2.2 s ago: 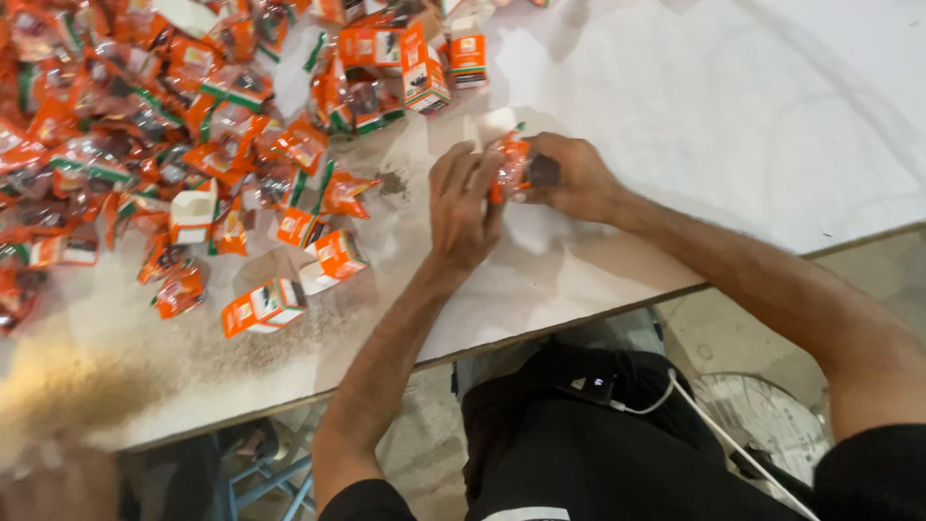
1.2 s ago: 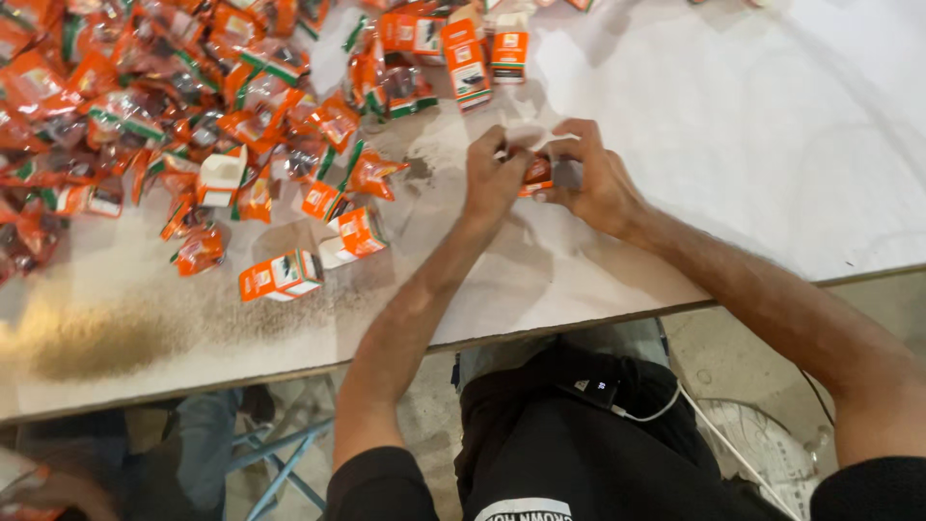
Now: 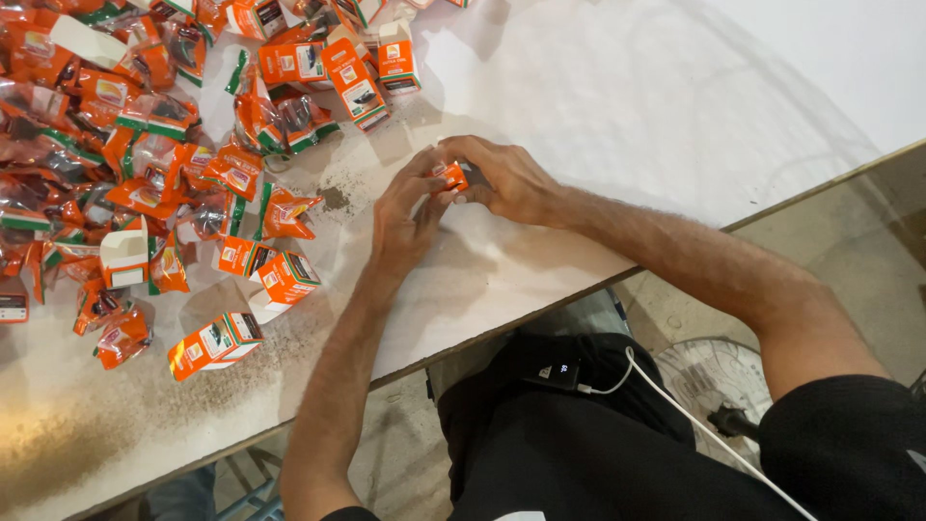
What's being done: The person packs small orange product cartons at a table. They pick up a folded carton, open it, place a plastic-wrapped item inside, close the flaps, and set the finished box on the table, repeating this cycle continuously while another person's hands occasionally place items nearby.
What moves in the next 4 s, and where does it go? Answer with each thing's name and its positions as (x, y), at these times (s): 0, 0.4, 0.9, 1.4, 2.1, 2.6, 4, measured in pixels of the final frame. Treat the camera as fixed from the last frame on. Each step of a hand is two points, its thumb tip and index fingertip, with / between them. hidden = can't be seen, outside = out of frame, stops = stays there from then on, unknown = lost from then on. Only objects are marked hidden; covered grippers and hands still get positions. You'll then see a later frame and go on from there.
small orange carton: (451, 177) (452, 178) (453, 176) outside stops
small orange carton: (354, 82) (354, 82) (354, 82) (427, 131) (443, 163) (440, 160) (445, 173)
orange plastic-wrapped item: (305, 122) (305, 122) (305, 122) (305, 122) (390, 141) (436, 156) hidden
left hand: (448, 189)/(441, 177) (441, 189)/(439, 181) (449, 190)/(439, 166) (387, 137)/(385, 120) (403, 165)/(383, 162) (449, 175)/(431, 146) (431, 154)/(432, 142)
right hand: (456, 199)/(443, 150) (454, 200)/(448, 163) (462, 187)/(449, 163) (437, 166)/(431, 112) (451, 195)/(446, 145) stops

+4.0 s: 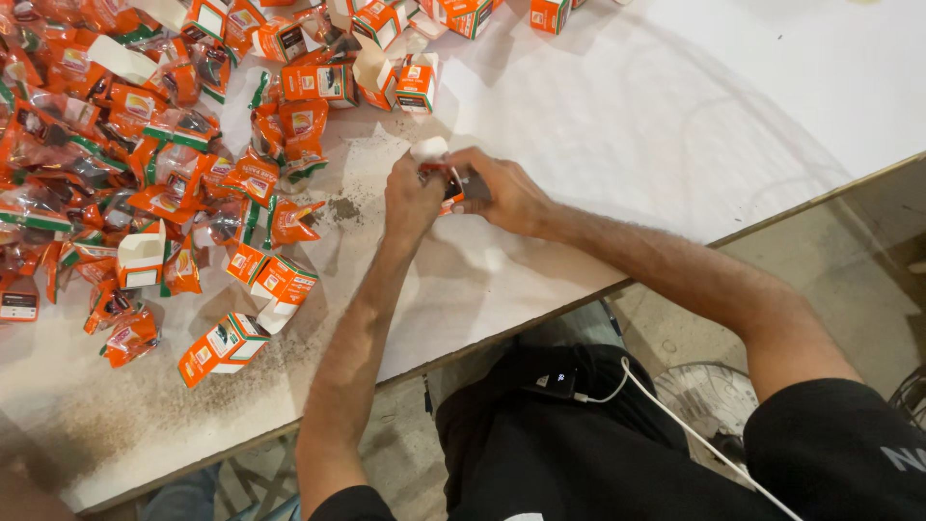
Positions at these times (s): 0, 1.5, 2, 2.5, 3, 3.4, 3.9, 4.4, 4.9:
small orange carton: (450, 187) (454, 196) (556, 29) stops
small orange carton: (417, 82) (417, 82) (420, 77) (452, 152) (456, 175) (454, 175) (447, 178) (443, 184) (443, 187)
orange plastic-wrapped item: (304, 135) (304, 135) (304, 135) (316, 125) (415, 168) (447, 170) (437, 169) hidden hidden
left hand: (436, 170)/(438, 159) (442, 209)/(441, 205) (442, 91)/(411, 62) (339, 145)/(320, 130) (421, 180)/(407, 171) (454, 185)/(442, 157) (444, 173)/(417, 153) (426, 185)/(430, 173) (394, 155)/(390, 179)
right hand: (455, 212)/(449, 161) (456, 215)/(448, 183) (470, 150)/(482, 97) (456, 188)/(455, 129) (461, 208)/(453, 163) (456, 213)/(450, 171) (451, 215)/(449, 176) (457, 208)/(442, 171) (455, 214)/(442, 180)

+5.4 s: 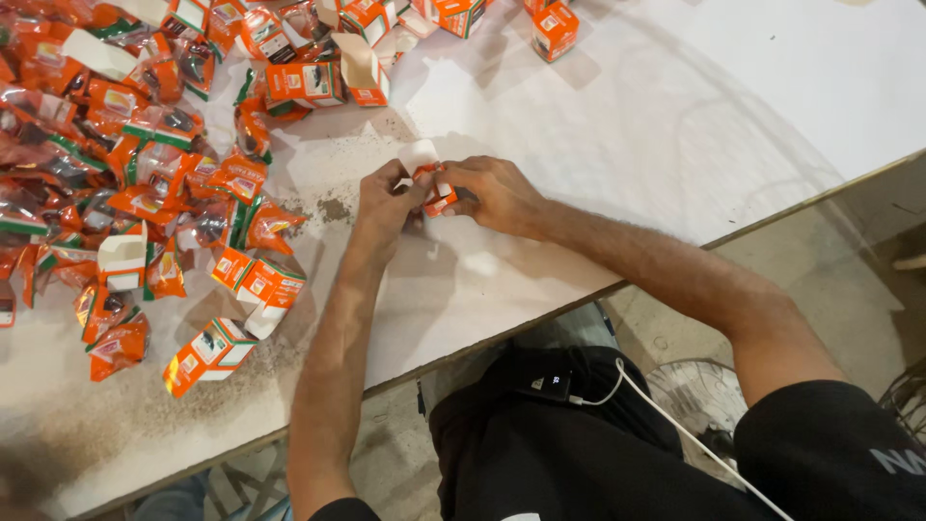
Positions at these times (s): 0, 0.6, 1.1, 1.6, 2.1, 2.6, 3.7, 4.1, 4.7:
small orange carton: (435, 188) (439, 187) (441, 175) (579, 27) stops
small orange carton: (362, 72) (362, 72) (362, 72) (455, 125) (445, 143) (442, 176) stops
orange plastic-wrapped item: (252, 133) (252, 133) (252, 133) (252, 133) (324, 146) (413, 153) (439, 174) hidden hidden
left hand: (426, 176)/(427, 173) (435, 200)/(431, 179) (431, 198)/(426, 172) (413, 143)/(414, 120) (341, 166)/(316, 138) (409, 163)/(402, 157) (427, 166)/(431, 162) (409, 169)/(427, 164) (438, 195)/(436, 165)
right hand: (447, 216)/(435, 183) (438, 214)/(451, 164) (450, 190)/(448, 163) (455, 158)/(461, 97) (453, 175)/(454, 125) (450, 209)/(450, 164) (447, 210)/(441, 152) (449, 211)/(434, 171) (442, 203)/(453, 167)

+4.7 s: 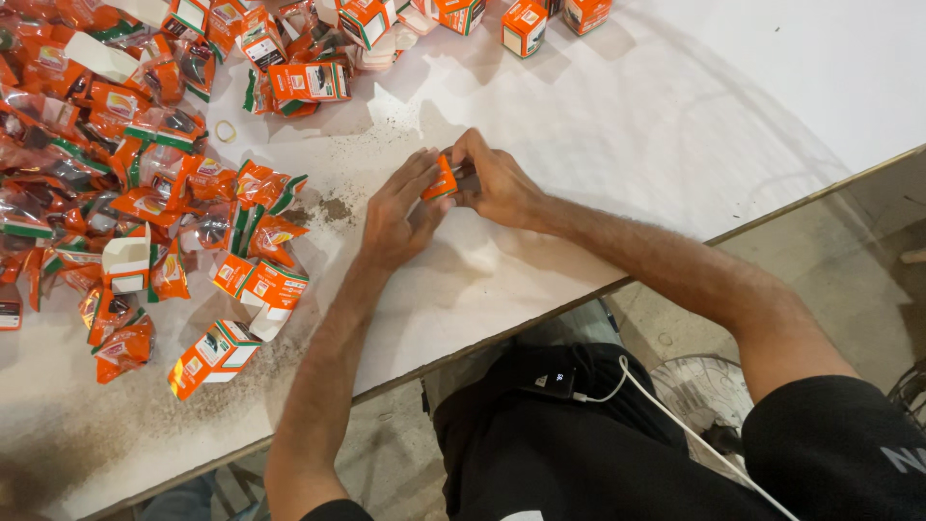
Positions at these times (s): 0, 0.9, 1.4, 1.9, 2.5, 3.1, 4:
small orange carton: (441, 178) (514, 47) stops
small orange carton: (273, 291) (275, 277) (432, 183) (445, 174) (450, 182) (439, 184) (453, 187)
orange plastic-wrapped item: (273, 237) (273, 237) (334, 214) (398, 188) (446, 177) hidden hidden
left hand: (441, 192)/(438, 163) (306, 285)/(247, 261) (321, 244)/(303, 194) (398, 207)/(382, 193) (435, 173)/(424, 154) (415, 179)/(424, 167) (450, 206)/(445, 190)
right hand: (445, 200)/(455, 164) (448, 188)/(439, 133) (443, 210)/(431, 147) (458, 205)/(457, 163) (448, 213)/(445, 167) (453, 206)/(438, 165) (458, 203)/(446, 177)

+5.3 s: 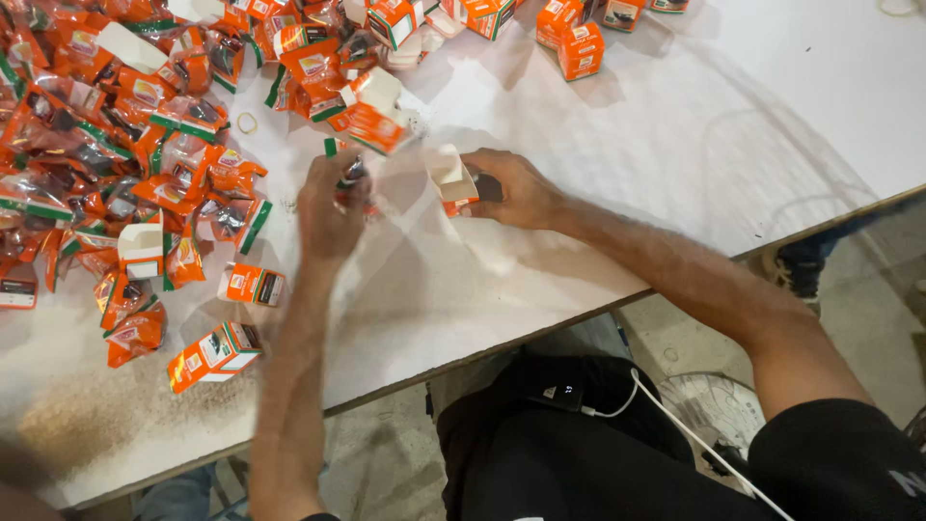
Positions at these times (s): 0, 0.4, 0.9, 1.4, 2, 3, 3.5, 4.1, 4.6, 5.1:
small orange carton: (454, 184) (465, 187) (455, 192) (454, 188) (465, 183) (590, 53) stops
small orange carton: (373, 119) (373, 119) (373, 119) (373, 119) (373, 119) (487, 124) (467, 151) (474, 175) (461, 180) (451, 192)
orange plastic-wrapped item: (349, 178) (459, 193) (458, 188) hidden hidden hidden hidden hidden hidden hidden
orange plastic-wrapped item: hidden hidden hidden hidden hidden hidden (322, 133) (450, 179) (449, 173) (448, 183)
left hand: (364, 181)/(361, 157) (464, 198)/(459, 174) (450, 176)/(443, 159) (435, 180)/(440, 172) (457, 199)/(451, 183) (427, 126)/(433, 118) (309, 141)/(323, 112) (444, 199)/(437, 172) (455, 180)/(451, 175) (450, 179)/(437, 161)
right hand: (462, 217)/(453, 169) (463, 220)/(459, 170) (461, 219)/(459, 163) (465, 214)/(457, 177) (459, 210)/(468, 164) (472, 165)/(483, 100) (466, 194)/(464, 139) (465, 212)/(456, 164) (462, 214)/(454, 161) (458, 216)/(451, 158)

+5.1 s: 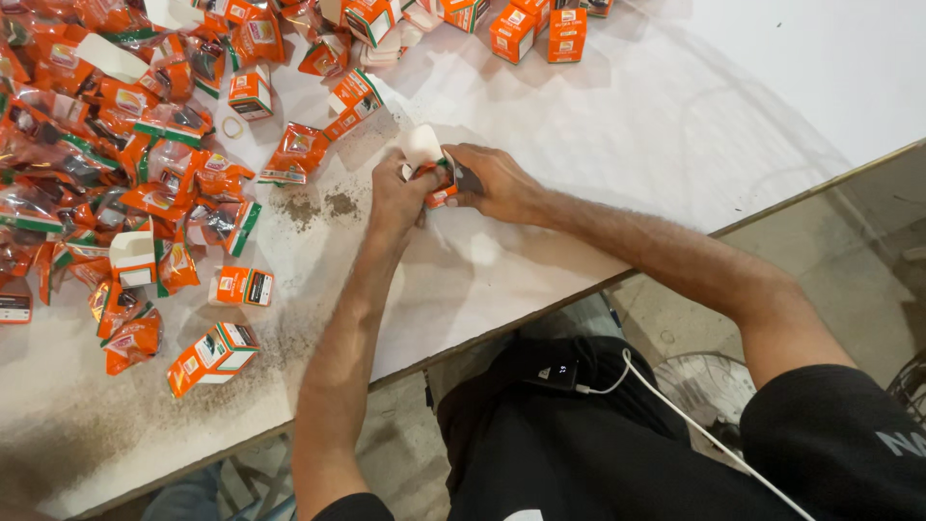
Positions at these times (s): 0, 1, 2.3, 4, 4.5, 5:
small orange carton: (435, 178) (444, 176) (446, 182) (577, 72) stops
small orange carton: (353, 101) (353, 101) (353, 101) (440, 135) (445, 163) (449, 162)
orange plastic-wrapped item: (324, 54) (324, 54) (324, 54) hidden (404, 145) (440, 158)
left hand: (436, 169)/(423, 153) (420, 164)/(428, 167) (435, 191)/(435, 182) (353, 57)/(336, 57) (417, 164)/(391, 139) (443, 162)/(437, 158)
right hand: (447, 205)/(436, 148) (452, 201)/(440, 154) (448, 204)/(446, 164) (444, 174)/(447, 103) (449, 195)/(447, 148) (445, 200)/(448, 154)

